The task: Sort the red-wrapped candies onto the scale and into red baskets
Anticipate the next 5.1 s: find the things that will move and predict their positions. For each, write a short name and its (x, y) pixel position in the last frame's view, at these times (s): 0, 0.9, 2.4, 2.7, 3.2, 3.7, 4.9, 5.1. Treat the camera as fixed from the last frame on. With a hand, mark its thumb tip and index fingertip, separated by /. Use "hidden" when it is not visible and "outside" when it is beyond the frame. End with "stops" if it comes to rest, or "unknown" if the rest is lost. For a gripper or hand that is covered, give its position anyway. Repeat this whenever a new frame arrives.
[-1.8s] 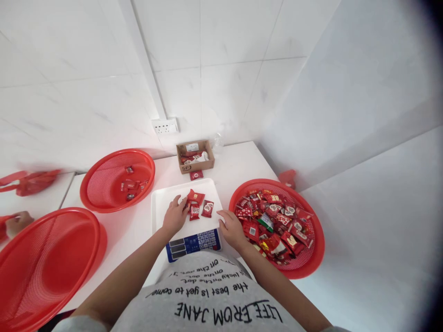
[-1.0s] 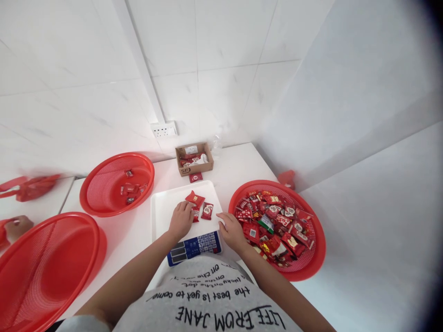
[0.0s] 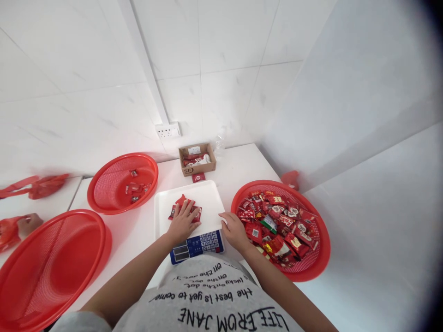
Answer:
red candy with gold label: (182, 201) (189, 197) (187, 197) (187, 197) (187, 197) (187, 197) (194, 200) (195, 202)
red candy with square white label: hidden hidden (188, 216) (186, 214) (184, 210) (181, 207) stops
left hand: (198, 222)/(199, 208) (194, 213)/(190, 200) (192, 222)/(190, 212) (194, 224)/(193, 213) (198, 221)/(198, 209) (177, 213)/(181, 212) (197, 216)/(200, 204) (198, 211)/(195, 198)

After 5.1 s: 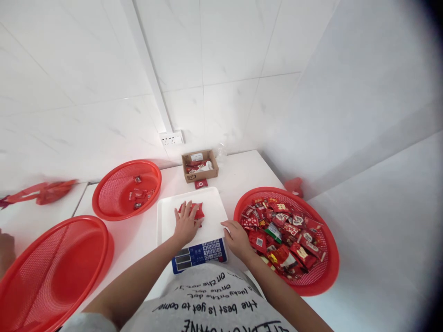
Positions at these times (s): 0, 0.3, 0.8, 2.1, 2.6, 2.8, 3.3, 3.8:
red plastic basket: (54, 275) (54, 275) (54, 275) (54, 275) (54, 275) (41, 284) (73, 295) (80, 288)
red candy with gold label: (198, 208) (199, 210) (204, 213) (201, 223) stops
left hand: (200, 218)/(198, 205) (204, 220)/(202, 206) (206, 221)/(204, 207) (186, 227)/(188, 220) (125, 231)/(113, 226) (107, 239)/(92, 237) (120, 239)/(121, 225) (117, 232)/(123, 217)

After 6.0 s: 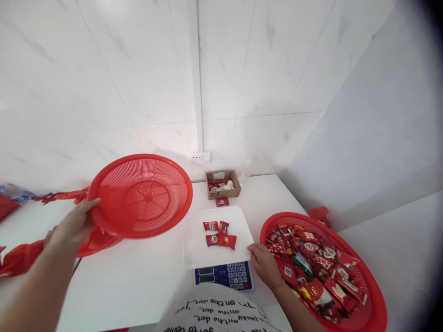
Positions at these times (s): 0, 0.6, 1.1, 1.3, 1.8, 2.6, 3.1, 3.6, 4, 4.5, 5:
red candy with gold label: (226, 241) (226, 241) (226, 241) (226, 241) (226, 241) (226, 241) (229, 242) (219, 247) (182, 214) (164, 199) (166, 207)
red candy with white heart: (212, 240) (212, 240) (212, 240) (212, 240) (214, 236) (173, 200) (170, 207) stops
red candy with square white label: (211, 226) (211, 226) (211, 226) (211, 226) (211, 227) (176, 211) (152, 201) stops
small dark red candy: (224, 227) (224, 227) (224, 227) (224, 227) (224, 227) (224, 227) (224, 226) (216, 236) (184, 224) hidden hidden

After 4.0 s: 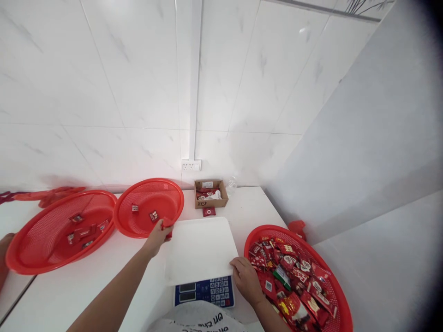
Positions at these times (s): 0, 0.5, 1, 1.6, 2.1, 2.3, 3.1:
red candy with gold label: (167, 224) (148, 207) (150, 216) (153, 216) (154, 217) (154, 218) (165, 217)
small dark red candy: (168, 234) hidden hidden hidden hidden hidden (147, 225)
left hand: (176, 226)/(171, 224) (153, 211)/(151, 207) (152, 215)/(150, 212) (156, 218)/(153, 217) (158, 218)/(155, 218) (156, 218)/(154, 217) (172, 248)/(168, 244)

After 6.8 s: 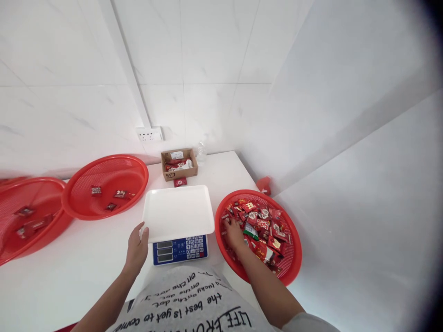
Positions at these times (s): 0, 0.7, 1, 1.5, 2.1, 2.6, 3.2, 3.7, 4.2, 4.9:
orange-red candy: hidden (226, 210) (184, 212) (171, 203) (171, 203) (171, 203) (171, 203) (171, 203) (170, 197) (172, 197)
dark red candy with white lettering: hidden (234, 212) (196, 214) (185, 210) (185, 210) (185, 210) (185, 210) (191, 209) (186, 202) (184, 203)
small red and gold candy: hidden hidden (187, 220) (171, 221) (164, 217) (164, 217) (164, 217) (173, 212) (171, 210) (168, 207)
small red and gold candy: hidden hidden (188, 223) (173, 219) stops
dark red candy with white lettering: hidden hidden hidden hidden hidden (231, 221) (190, 222) (192, 222) (184, 212) (183, 214)
left hand: (146, 227)/(145, 222) (188, 226)/(188, 223) (184, 213)/(194, 218) (171, 219)/(175, 220) (168, 226)/(161, 221) (168, 226)/(164, 220) (173, 231)/(173, 221) (197, 228)/(195, 208) (187, 212)/(184, 199) (177, 234)/(177, 220)
right hand: (228, 231)/(222, 222) (226, 213)/(227, 210) (199, 209)/(195, 205) (200, 215)/(200, 209) (222, 225)/(220, 215) (228, 219)/(227, 217) (209, 225)/(211, 212) (208, 231)/(211, 216) (211, 228)/(214, 216) (224, 225)/(222, 218)

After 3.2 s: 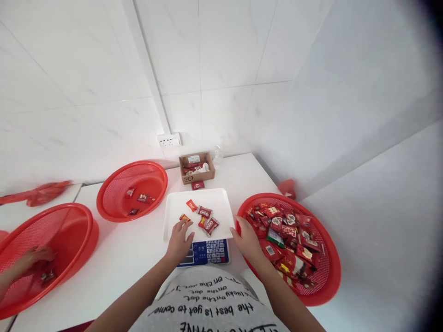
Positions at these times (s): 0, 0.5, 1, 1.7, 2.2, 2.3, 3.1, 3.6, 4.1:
small red and gold candy: (185, 219) (193, 214) (191, 212) (188, 209) (188, 209) (188, 209) hidden hidden hidden
dark red candy with white lettering: (210, 225) (213, 225) (203, 215) (202, 217) (202, 217) (202, 217) hidden hidden hidden
orange-red candy: hidden hidden hidden hidden (248, 216) (230, 215) (216, 214) (208, 223) (208, 222)
left hand: (195, 233)/(194, 224) (218, 231)/(215, 211) (207, 215)/(203, 202) (198, 237)/(198, 223) (197, 241)/(195, 227) (197, 241)/(197, 227) (219, 216)/(211, 202) (207, 228)/(211, 217) (213, 222)/(209, 208)
right hand: (231, 229)/(231, 216) (230, 235)/(231, 220) (233, 232)/(234, 220) (245, 230)/(242, 223) (245, 213)/(243, 209) (233, 211)/(231, 204) (223, 229)/(225, 215) stops

